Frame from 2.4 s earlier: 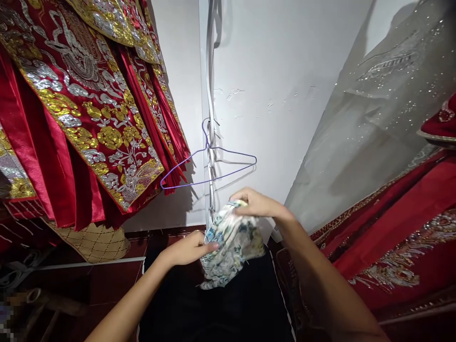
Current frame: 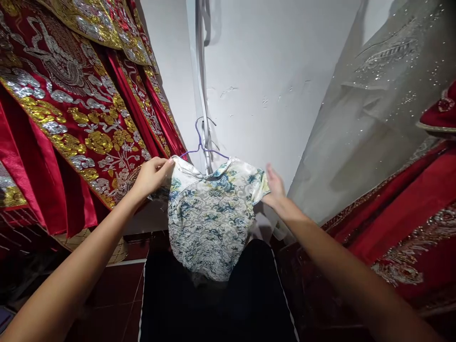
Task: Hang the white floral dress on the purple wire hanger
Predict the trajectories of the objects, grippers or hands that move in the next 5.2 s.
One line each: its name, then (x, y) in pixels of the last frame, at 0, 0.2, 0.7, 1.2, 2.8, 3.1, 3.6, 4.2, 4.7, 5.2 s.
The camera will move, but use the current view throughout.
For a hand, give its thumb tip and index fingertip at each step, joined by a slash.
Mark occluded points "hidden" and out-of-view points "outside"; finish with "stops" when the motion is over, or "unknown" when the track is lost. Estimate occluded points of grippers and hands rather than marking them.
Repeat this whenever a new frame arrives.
white floral dress: (212, 217) (219, 200) (210, 265) (217, 218) (210, 204) (210, 205) (208, 212) (207, 202) (227, 228) (225, 248)
purple wire hanger: (204, 160) (194, 154) (191, 201) (234, 168) (205, 164) stops
left hand: (173, 161)/(172, 168) (175, 157)/(172, 158) (209, 179)/(216, 186) (181, 182)/(187, 175) (211, 232)/(214, 235) (212, 224)/(216, 225) (204, 173)/(208, 162) (156, 191)/(161, 195) (208, 210)/(212, 211) (217, 229)/(224, 233)
right hand: (266, 162)/(245, 165) (282, 142)/(249, 152) (217, 232)/(215, 186) (242, 184)/(253, 155) (216, 202)/(219, 208) (219, 153)/(219, 159) (211, 169)/(209, 174) (209, 214)/(209, 218) (225, 211)/(220, 219) unknown

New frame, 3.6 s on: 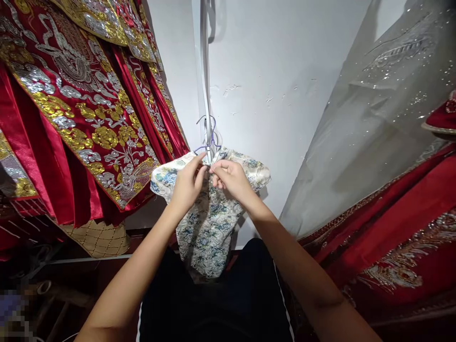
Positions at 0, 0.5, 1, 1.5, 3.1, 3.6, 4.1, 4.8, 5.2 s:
white floral dress: (208, 209) (208, 200) (226, 225) (224, 245) (206, 222) (225, 205) (218, 207) (226, 196) (217, 202)
purple wire hanger: (209, 157) (209, 157) (209, 157) (209, 157) (216, 162) (209, 152) (209, 154) (221, 138) (210, 144)
left hand: (205, 171)/(209, 160) (158, 188)/(163, 191) (208, 207)/(212, 209) (217, 226)/(223, 230) (182, 168)/(189, 161) (181, 158)/(181, 161) (178, 159)/(178, 161) (193, 160)/(198, 157) (187, 151)/(195, 153)
right hand: (212, 167)/(210, 172) (209, 211)/(209, 215) (225, 209)/(220, 216) unknown

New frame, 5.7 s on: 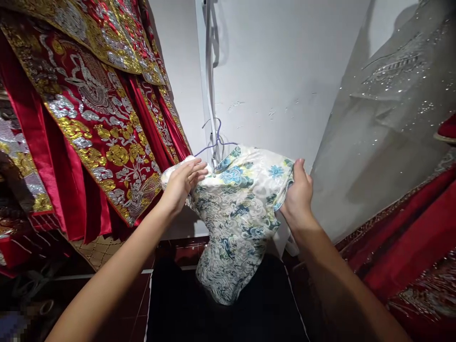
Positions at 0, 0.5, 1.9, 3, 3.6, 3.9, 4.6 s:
white floral dress: (234, 214) (229, 246) (225, 216) (225, 231) (220, 214) (221, 219) (222, 211)
purple wire hanger: (218, 156) (200, 180) (220, 177) (217, 194) (204, 164) (212, 180) (210, 173)
left hand: (197, 162)/(204, 161) (203, 175)/(212, 173) (233, 228)/(232, 229) (239, 248)/(244, 254) (226, 220)/(226, 220) (235, 241)/(233, 237) (223, 228)/(204, 226)

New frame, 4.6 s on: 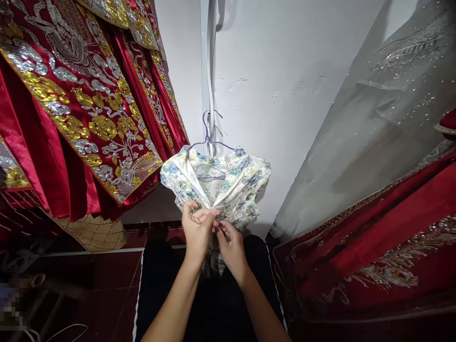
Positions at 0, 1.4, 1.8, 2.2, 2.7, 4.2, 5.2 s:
white floral dress: (215, 195) (216, 200) (229, 206) (218, 217) (195, 240) (213, 236) (217, 223)
purple wire hanger: (209, 158) (209, 158) (209, 158) (209, 158) (209, 158) (209, 158) (227, 165)
left hand: (216, 211)/(197, 209) (217, 191)/(209, 176) (215, 186)/(210, 173) (181, 174)/(182, 169) (214, 228)/(216, 231) (180, 232)/(177, 238) (183, 168)/(188, 160)
right hand: (217, 230)/(215, 229) (242, 143)/(236, 148) (308, 196)/(304, 191) (278, 210)/(274, 205) (218, 211)/(201, 225) (248, 201)/(255, 202) (246, 191)/(240, 191)

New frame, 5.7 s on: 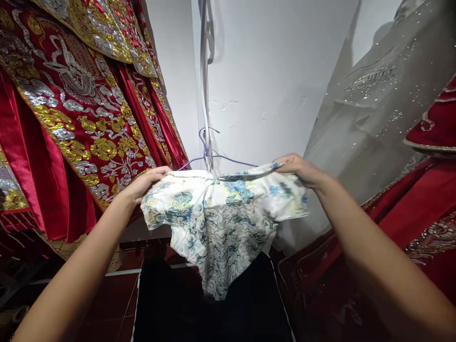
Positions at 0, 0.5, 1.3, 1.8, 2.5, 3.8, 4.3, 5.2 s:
white floral dress: (221, 220) (214, 222) (195, 277) (211, 225) (203, 225) (202, 225) (202, 220) (208, 213)
purple wire hanger: (212, 167) (210, 169) (186, 204) (231, 175) (208, 176) stops
left hand: (171, 178)/(175, 178) (157, 177)/(172, 186) (199, 182)/(213, 190) (162, 203)/(176, 204) unknown
right hand: (268, 167)/(268, 174) (265, 184)/(250, 185) (209, 223)/(208, 188) (252, 197)/(256, 171) (230, 227)/(226, 229) (206, 246)/(209, 249) (206, 256)/(208, 264) (223, 171)/(219, 174)

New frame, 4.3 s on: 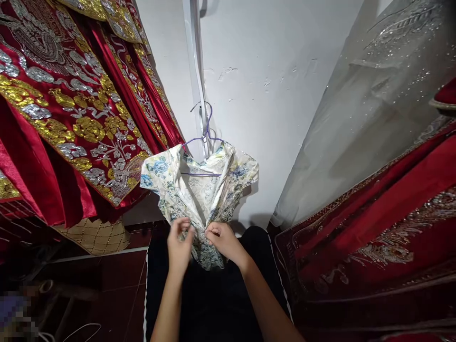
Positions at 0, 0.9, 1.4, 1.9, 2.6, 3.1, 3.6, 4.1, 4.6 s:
white floral dress: (202, 201) (207, 194) (212, 198) (197, 205) (230, 241) (218, 232) (210, 226) (214, 214) (214, 219)
left hand: (191, 228)/(186, 222) (220, 240)/(221, 247) (209, 157)/(211, 158) (134, 196)/(141, 199) (244, 221)/(250, 215) (198, 238)/(198, 238) (168, 219)/(175, 220) (159, 194)/(163, 192) (166, 185)/(167, 192)
right hand: (207, 234)/(209, 241) (221, 150)/(217, 154) (214, 160)/(214, 166) (220, 224)/(220, 230) (248, 204)/(220, 215) (225, 184)/(218, 180) (229, 183)/(222, 173) (241, 173)/(247, 181) (245, 176)/(250, 182)

